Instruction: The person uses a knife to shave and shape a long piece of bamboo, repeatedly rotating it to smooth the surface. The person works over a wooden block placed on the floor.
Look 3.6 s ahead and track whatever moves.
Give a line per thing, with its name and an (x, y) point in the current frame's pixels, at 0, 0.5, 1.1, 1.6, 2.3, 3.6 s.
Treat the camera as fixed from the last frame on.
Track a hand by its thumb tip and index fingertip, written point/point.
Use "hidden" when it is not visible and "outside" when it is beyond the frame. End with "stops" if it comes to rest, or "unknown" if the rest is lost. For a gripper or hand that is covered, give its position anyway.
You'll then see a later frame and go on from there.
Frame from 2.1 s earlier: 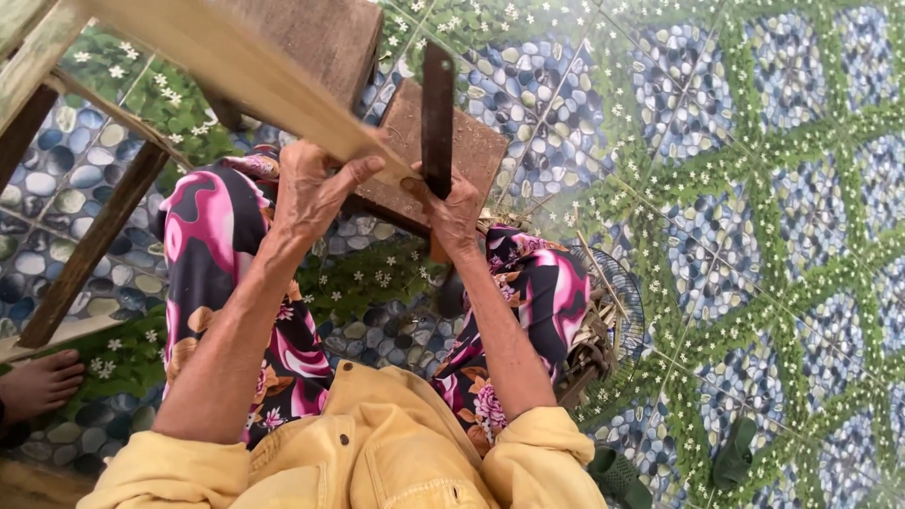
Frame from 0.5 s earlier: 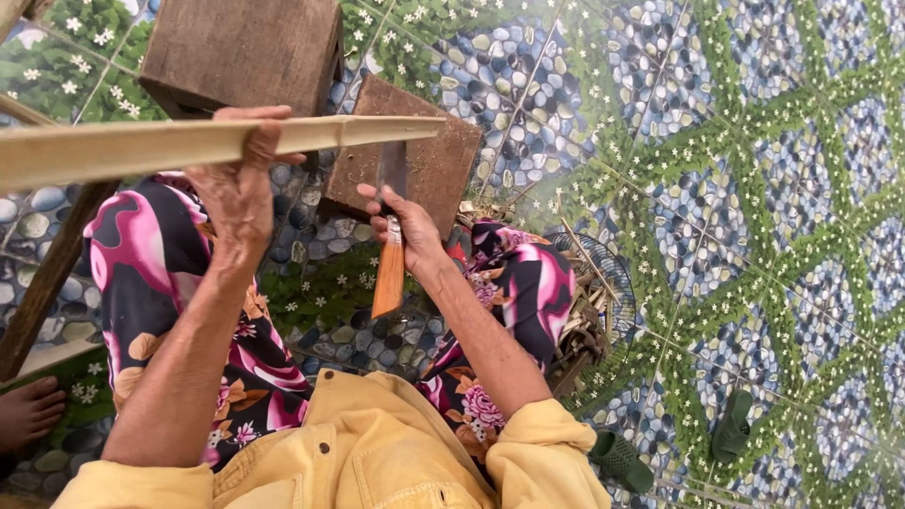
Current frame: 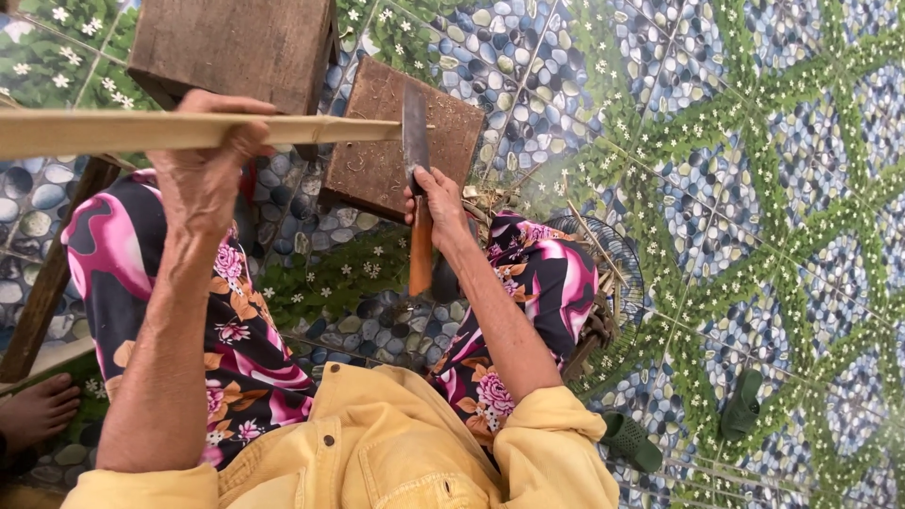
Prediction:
long split bamboo strip: (198, 130) (214, 141) (202, 144) (230, 145) (217, 137) (219, 115)
large knife with orange wooden handle: (419, 187) (399, 182) (399, 182) (425, 184) (413, 189) (417, 212)
left hand: (256, 118)/(255, 109) (284, 126)/(273, 123) (288, 130)/(274, 117) (287, 132)/(275, 126) (278, 122)/(261, 117) (264, 108)/(239, 104)
right hand: (414, 169)/(415, 178) (392, 164)/(388, 178) (394, 165)/(396, 180) (415, 165)/(414, 177) (403, 168)/(400, 179) (411, 198)/(414, 208)

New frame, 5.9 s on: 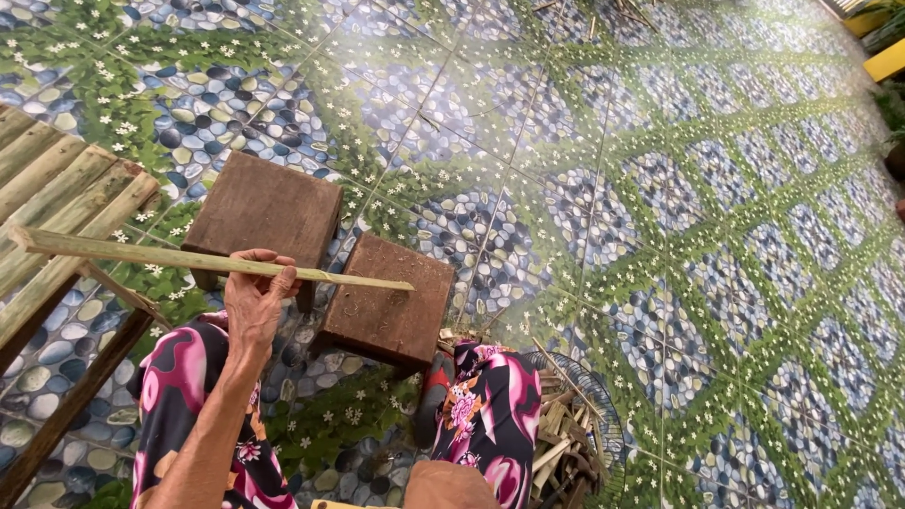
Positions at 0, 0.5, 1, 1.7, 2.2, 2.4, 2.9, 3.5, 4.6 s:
long split bamboo strip: (226, 264) (234, 274) (233, 269) (233, 273) (223, 281) (220, 286) (266, 286) (271, 288) (272, 295)
large knife with orange wooden handle: hidden (407, 330) (393, 336) (386, 332) (396, 334) (404, 339) (391, 337) (382, 332) (396, 332)
left hand: (291, 262)/(272, 256) (306, 272)/(285, 263) (301, 273)/(293, 254) (328, 280)/(318, 260) (336, 289)/(329, 277) (338, 294)/(334, 281) (337, 289)/(336, 275) (337, 294)/(335, 279) (343, 304)/(347, 290)

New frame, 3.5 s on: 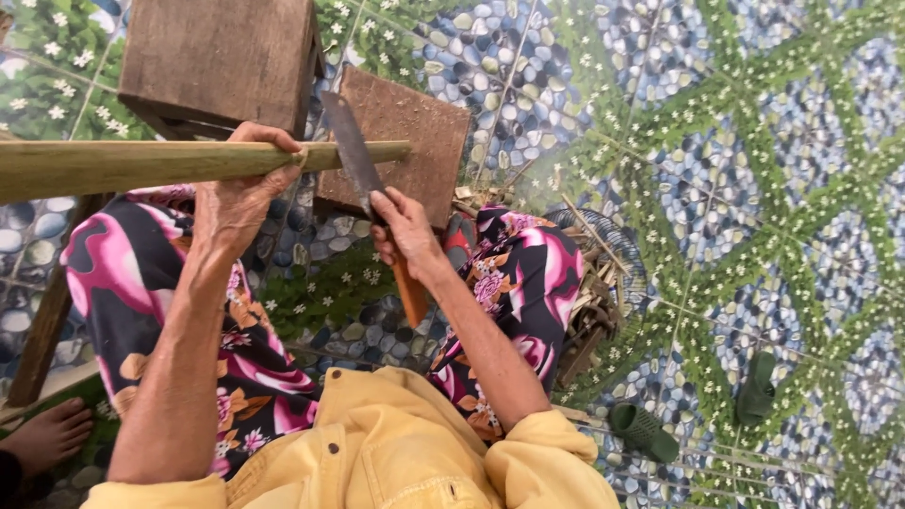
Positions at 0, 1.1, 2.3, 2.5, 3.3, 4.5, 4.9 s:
long split bamboo strip: (205, 161) (208, 172) (237, 154) (233, 154) (230, 146) stops
large knife with orange wooden handle: (375, 205) (392, 205) (401, 216) (389, 212) (397, 207) (390, 211) (413, 218)
left hand: (301, 164)/(293, 145) (310, 178)/(311, 159) (300, 160)/(295, 146) (301, 162)/(296, 148) (291, 145)/(275, 135) (279, 144)/(265, 131) (279, 141)/(263, 130)
right hand: (375, 192)/(371, 200) (386, 192)/(384, 194) (397, 204)/(391, 214) (384, 203)/(380, 217) (394, 196)/(391, 204) (389, 198)/(386, 209) (410, 199)/(409, 204)

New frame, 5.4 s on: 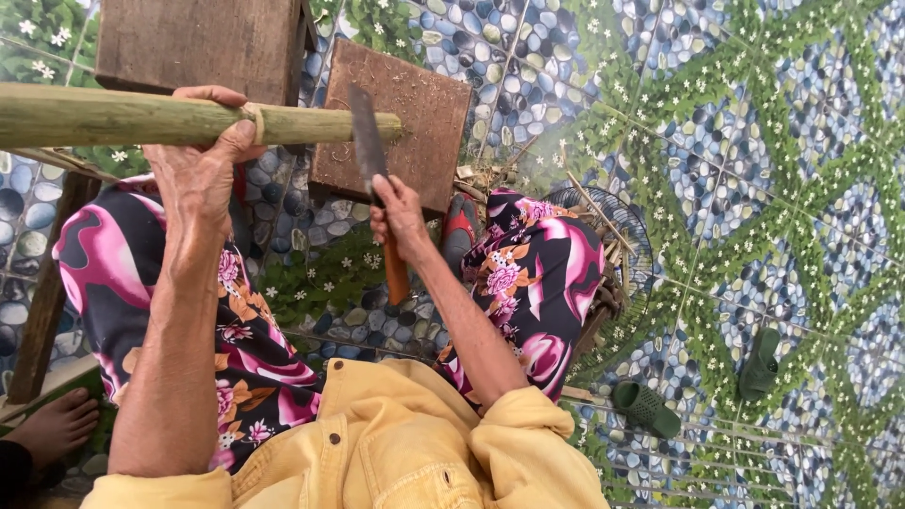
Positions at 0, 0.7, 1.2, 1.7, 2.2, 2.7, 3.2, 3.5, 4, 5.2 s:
long split bamboo strip: (201, 122) (138, 113) (139, 118) (151, 120) (155, 121) (154, 117) (152, 117) (145, 112) (147, 119) (142, 136)
large knife with orange wooden handle: (379, 191) (391, 188) (375, 172) (376, 172) (369, 173) (370, 181) (371, 186) (377, 182) (388, 179) (374, 186)
left hand: (257, 116)/(240, 105) (273, 116)/(257, 86) (292, 123)/(279, 96) (283, 128)/(261, 110) (282, 128)/(261, 110) (277, 126)/(257, 111) (276, 125)/(253, 108) (264, 113)/(245, 98) (246, 111)/(222, 105) (262, 124)/(242, 117)
right hand: (378, 180)/(377, 190) (381, 172)/(384, 165) (370, 163)/(372, 170) (371, 161)/(371, 167) (363, 163)/(364, 169) (363, 169)/(365, 176) (362, 175)/(365, 185) (372, 172)/(374, 182) (380, 163)/(380, 176) (363, 171)/(360, 185)

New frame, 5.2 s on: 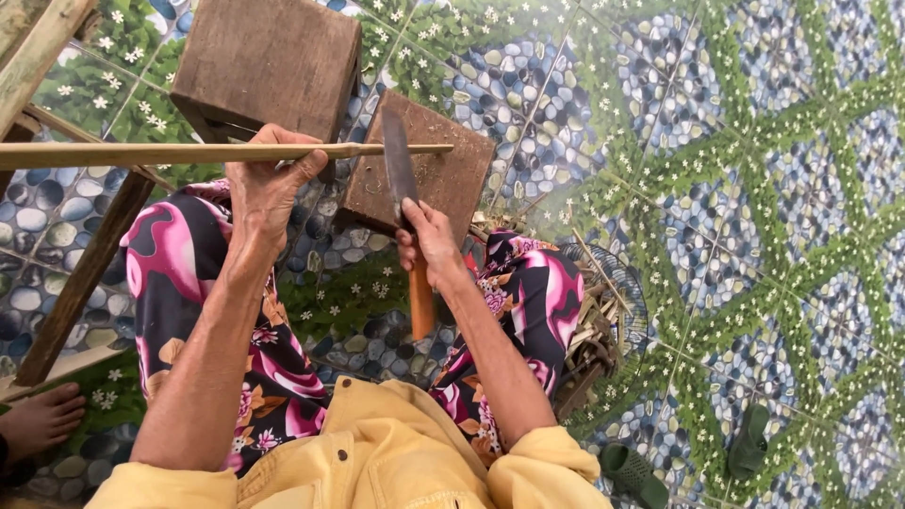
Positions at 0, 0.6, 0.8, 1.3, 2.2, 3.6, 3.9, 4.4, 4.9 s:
long split bamboo strip: (226, 153) (210, 143) (216, 144) (213, 132) (216, 136) (258, 136) (243, 136) (206, 140) (254, 150)
large knife with orange wooden handle: (409, 219) (420, 214) (421, 212) (405, 227) (404, 224) (371, 192) (389, 197) (413, 203) (428, 199)
left hand: (326, 154)/(310, 147) (324, 146)/(310, 145) (324, 150)/(311, 148) (310, 140)/(290, 126) (317, 148)/(290, 123) (325, 146)/(300, 125) (325, 148)/(301, 122) (316, 152)/(314, 132) (332, 168)/(337, 160)
right hand: (401, 205)/(396, 217) (416, 192)/(411, 198) (416, 190)/(413, 196) (397, 206)/(398, 214) (394, 206)/(397, 220) (379, 218)/(380, 179) (394, 218)/(392, 188) (392, 212)/(404, 189) (400, 197)/(406, 174)

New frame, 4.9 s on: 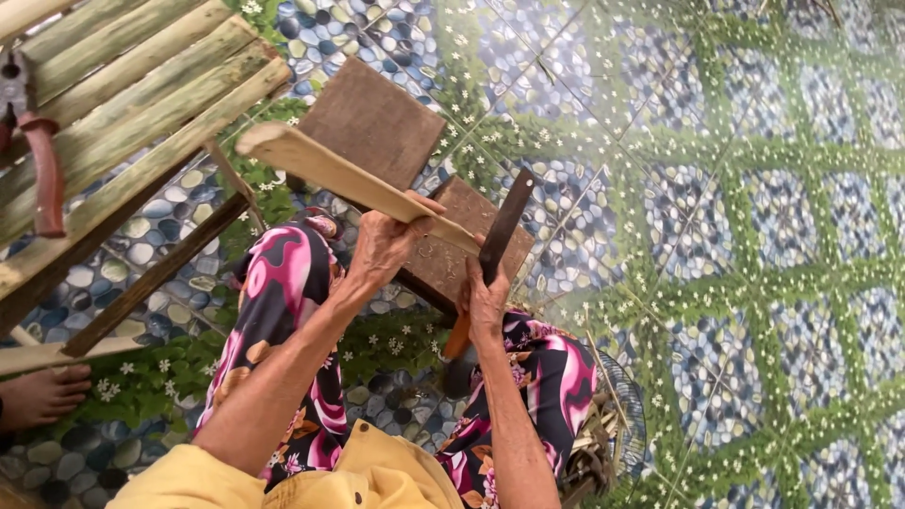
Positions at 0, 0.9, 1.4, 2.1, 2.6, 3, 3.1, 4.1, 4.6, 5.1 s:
long split bamboo strip: (371, 191) (483, 282) (522, 242) (386, 165) (404, 179) (396, 191) (395, 192) (381, 203) stops
large knife with orange wooden handle: (489, 263) (536, 260) (566, 258) (520, 258) (481, 277) (471, 278) (470, 278) (467, 282) (447, 290) (462, 287)
left hand: (433, 219)/(438, 214) (467, 303)/(486, 297) (480, 274)/(490, 246) (457, 230)/(448, 218) (455, 196)/(447, 189) (392, 175)/(373, 156) (378, 171)/(361, 150) (377, 195)/(349, 185) (382, 202)/(355, 191) (387, 204)/(358, 186)
right hand: (468, 256)/(474, 238) (512, 249)/(529, 228) (521, 248)/(528, 247) (508, 252)/(503, 248) (478, 266)/(474, 262) (468, 269)/(465, 262) (469, 268)/(466, 259) (465, 262)/(462, 269) (445, 275)/(441, 278) (457, 270)/(457, 284)

